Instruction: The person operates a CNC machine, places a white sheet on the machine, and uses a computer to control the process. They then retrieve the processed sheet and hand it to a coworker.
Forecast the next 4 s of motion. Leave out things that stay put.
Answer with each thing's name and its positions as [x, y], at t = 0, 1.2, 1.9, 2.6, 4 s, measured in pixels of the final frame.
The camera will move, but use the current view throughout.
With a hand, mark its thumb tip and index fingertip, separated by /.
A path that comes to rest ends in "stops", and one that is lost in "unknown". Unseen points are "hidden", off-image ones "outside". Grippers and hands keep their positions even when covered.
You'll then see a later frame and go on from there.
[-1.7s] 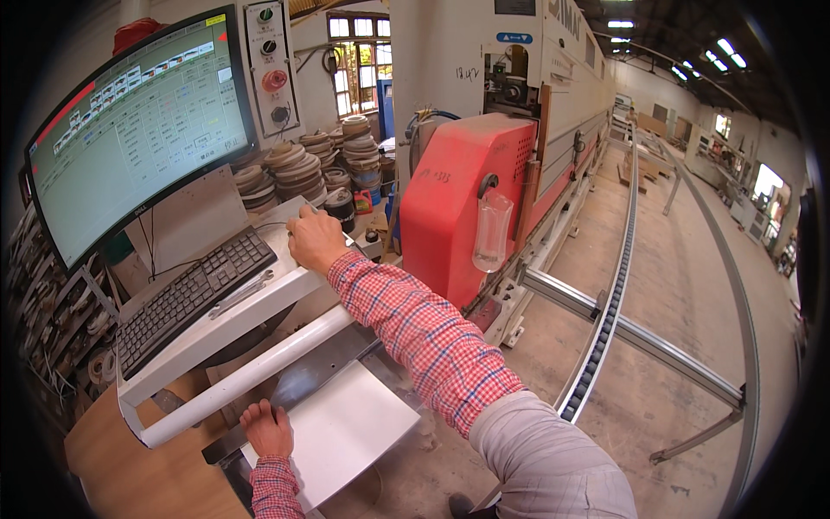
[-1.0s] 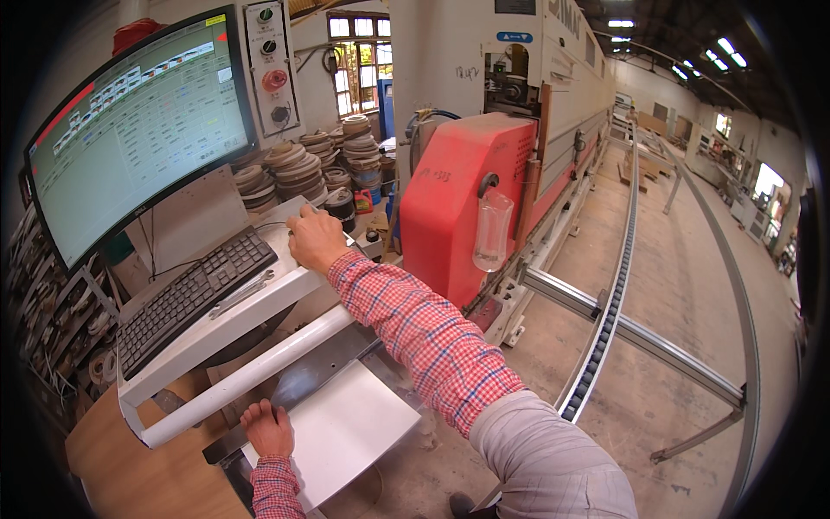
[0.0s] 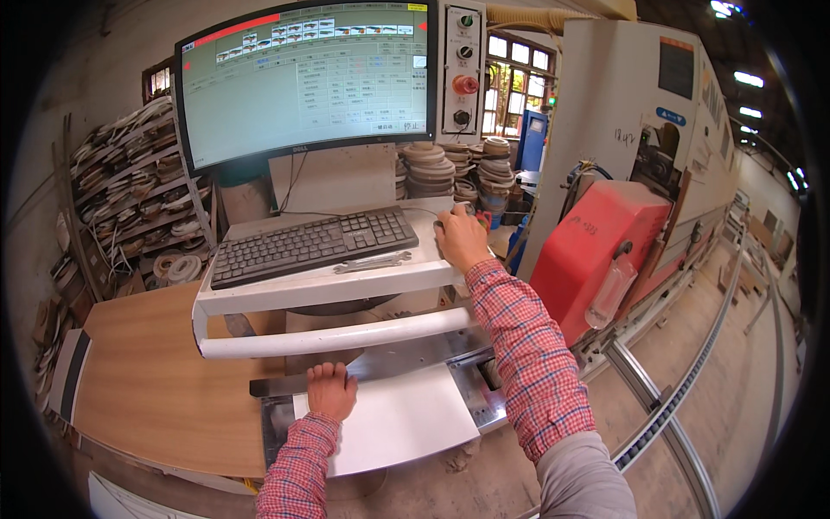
white rectangular panel: [389, 419] [388, 418] [396, 415] [409, 412] [409, 412]
left hand: [353, 380]/[341, 375] [334, 380]/[322, 361] [333, 475]/[315, 442] [363, 469]/[336, 440] [368, 462]/[342, 439]
right hand: [438, 228]/[441, 221] [382, 478]/[376, 445] [399, 464]/[393, 430] [416, 458]/[412, 427] [407, 456]/[411, 422]

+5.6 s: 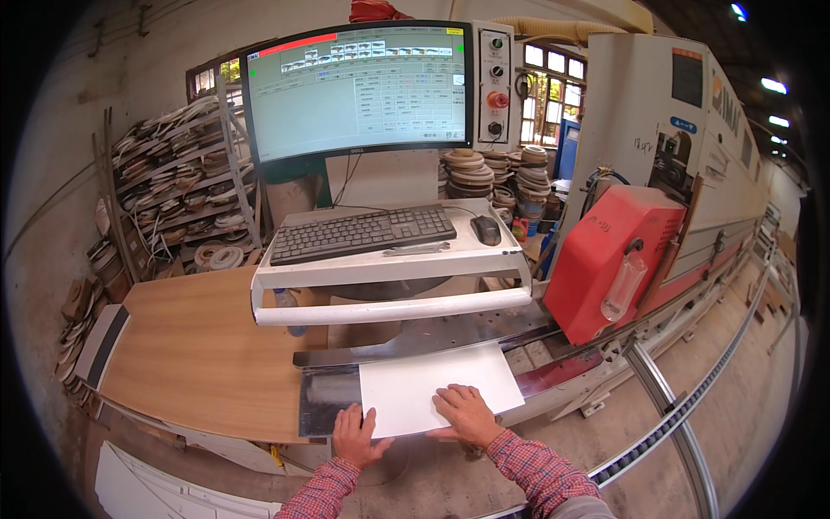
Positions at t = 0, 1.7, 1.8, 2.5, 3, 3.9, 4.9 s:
white rectangular panel: [437, 391] [461, 390] [464, 388] [518, 379] [705, 295] stops
left hand: [394, 437]/[371, 412] [425, 437]/[410, 405] [430, 435]/[415, 404] [528, 405]/[515, 379] [551, 407]/[548, 386] [365, 406]/[356, 395] [361, 404]/[352, 392]
right hand: [430, 431]/[438, 399] [472, 427]/[478, 390] [477, 425]/[482, 388] [563, 392]/[569, 364] [597, 401]/[602, 392] [589, 449]/[591, 449] [587, 449]/[589, 448]

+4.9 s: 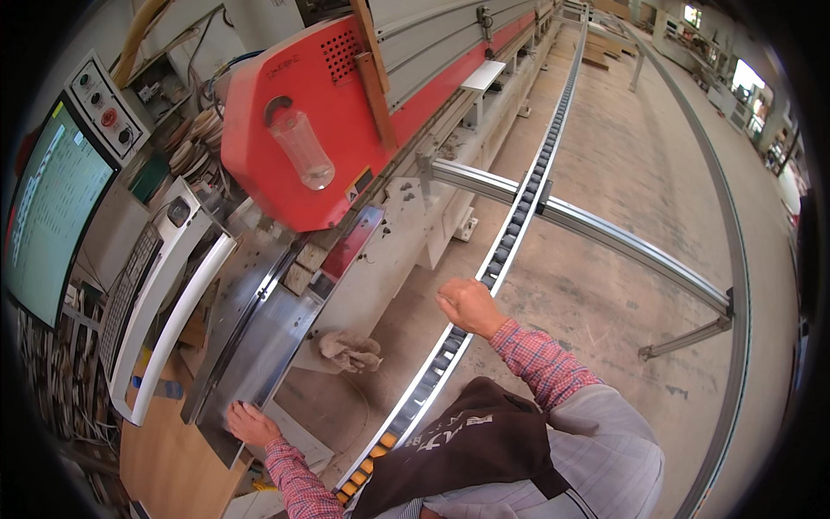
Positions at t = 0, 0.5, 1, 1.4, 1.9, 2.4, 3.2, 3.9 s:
left hand: [244, 405]/[234, 401] [285, 393]/[268, 382] [467, 395]/[473, 369] [620, 476]/[638, 454] outside/[698, 514] [681, 518]/[682, 512] [693, 448]/[691, 431] [736, 432]/[737, 422]
right hand: [441, 300]/[445, 296] [468, 351]/[472, 344] [522, 476]/[522, 475] [552, 513]/[553, 509] outside outside outside [707, 459]/[704, 461]

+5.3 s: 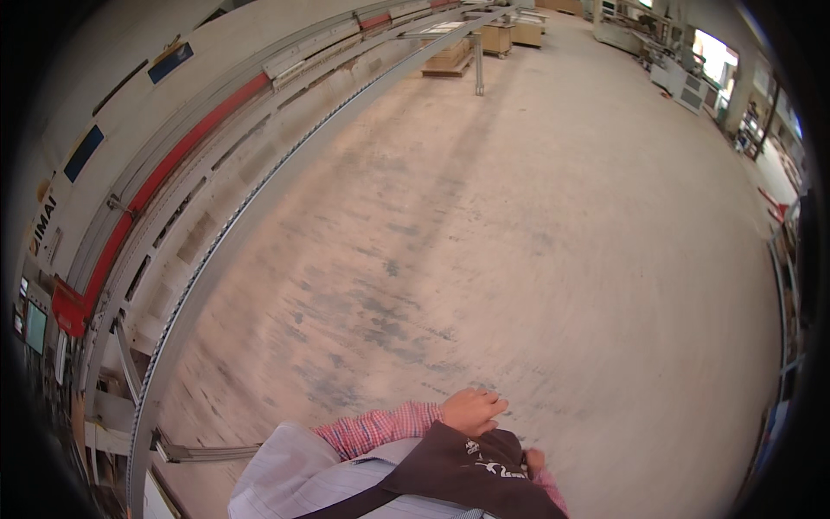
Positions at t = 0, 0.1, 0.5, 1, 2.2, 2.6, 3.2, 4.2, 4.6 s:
left hand: [490, 426]/[501, 407] [514, 404]/[521, 383] [559, 307]/[562, 297] [573, 210]/[574, 211] [560, 103]/[560, 103] [566, 78]/[565, 76] [570, 59]/[571, 60] [573, 22]/[580, 27] [572, 29]/[574, 30]
right hand: [523, 448]/[519, 452] [549, 404]/[547, 406] [580, 333]/[578, 338] [573, 288]/[571, 292] [577, 156]/[575, 159] [585, 119]/[584, 122] [587, 122]/[587, 124] [590, 73]/[590, 75] [581, 66]/[580, 69]

